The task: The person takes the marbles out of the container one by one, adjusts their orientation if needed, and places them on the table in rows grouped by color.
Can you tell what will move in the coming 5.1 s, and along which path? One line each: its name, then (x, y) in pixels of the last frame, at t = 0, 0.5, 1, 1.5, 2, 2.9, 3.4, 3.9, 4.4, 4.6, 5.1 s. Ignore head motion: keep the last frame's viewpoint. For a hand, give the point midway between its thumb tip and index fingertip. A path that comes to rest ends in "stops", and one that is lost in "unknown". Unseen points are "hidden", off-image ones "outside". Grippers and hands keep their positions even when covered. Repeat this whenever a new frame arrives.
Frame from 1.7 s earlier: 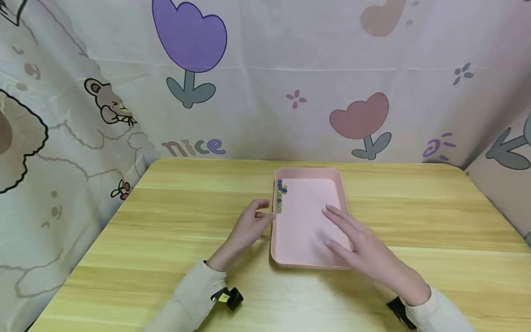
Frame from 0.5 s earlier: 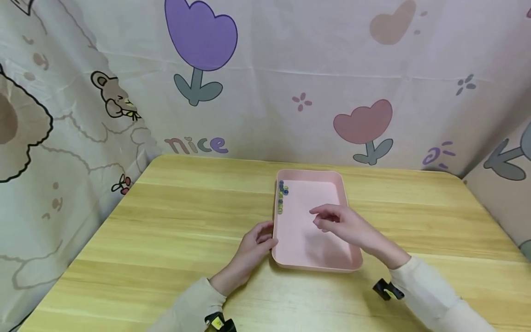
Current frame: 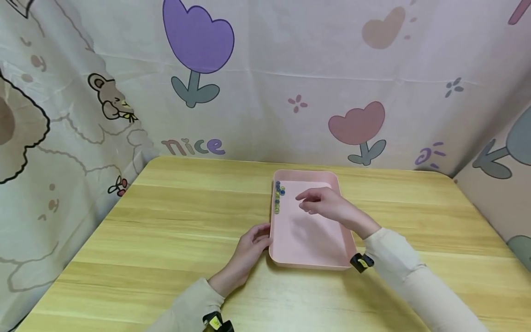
yellow-green glass marble: (276, 211) (276, 211) (276, 211) (276, 211) (277, 212) (284, 197) (288, 187) (298, 194) (309, 198) (312, 201) (301, 211)
right hand: (294, 204) (286, 202) (280, 204) (276, 212) (274, 215) (282, 201) (285, 192) (295, 197) (306, 202) (309, 205) (299, 216)

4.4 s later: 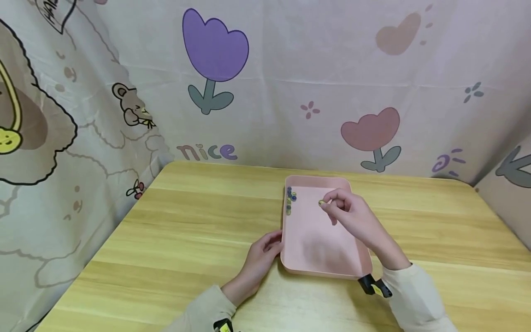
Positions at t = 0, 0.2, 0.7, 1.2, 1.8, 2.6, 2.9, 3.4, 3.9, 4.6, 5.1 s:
yellow-green glass marble: (321, 203) (324, 206) (313, 215) (309, 238) (296, 284) (287, 302) (285, 295) (282, 292) stops
right hand: (318, 207) (321, 210) (311, 221) (304, 244) (294, 291) (284, 309) (280, 302) (275, 299) (274, 297) (276, 297) (286, 303)

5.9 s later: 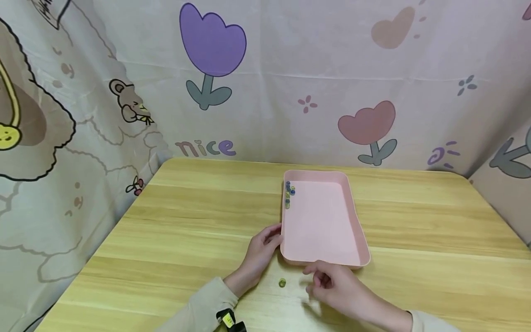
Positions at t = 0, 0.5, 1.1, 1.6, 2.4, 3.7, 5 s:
right hand: (301, 286) (301, 257) (324, 217) (328, 212) (319, 219) (294, 190) (284, 209)

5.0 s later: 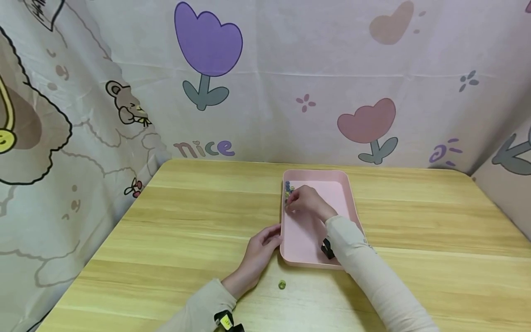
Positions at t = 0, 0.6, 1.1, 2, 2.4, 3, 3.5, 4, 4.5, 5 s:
yellow-green glass marble: (287, 206) (287, 200) (293, 187) (302, 187) (305, 186) (307, 189) (309, 201) (311, 212) (306, 225) (306, 242)
right hand: (283, 210) (283, 203) (289, 188) (298, 190) (301, 190) (302, 193) (304, 206) (305, 217) (301, 231) (301, 247)

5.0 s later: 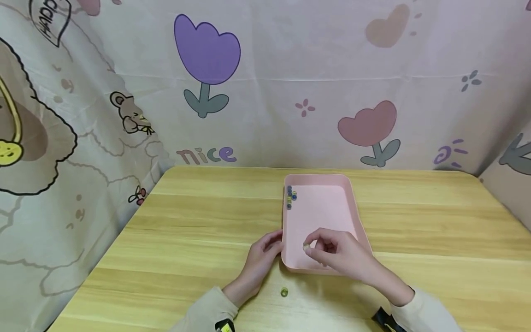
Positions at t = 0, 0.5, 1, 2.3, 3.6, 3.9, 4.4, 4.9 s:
yellow-green glass marble: (306, 247) (306, 258) (305, 268) (304, 294) stops
right hand: (301, 252) (301, 264) (301, 275) (298, 302) stops

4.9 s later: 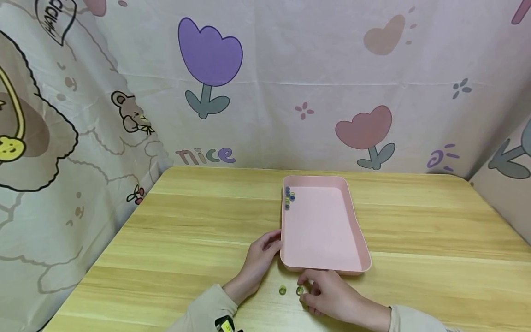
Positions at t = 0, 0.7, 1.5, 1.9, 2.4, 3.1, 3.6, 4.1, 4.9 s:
right hand: (294, 298) (302, 305) (306, 285) (316, 239) (332, 224) (330, 215) (309, 193) (292, 193) (283, 201)

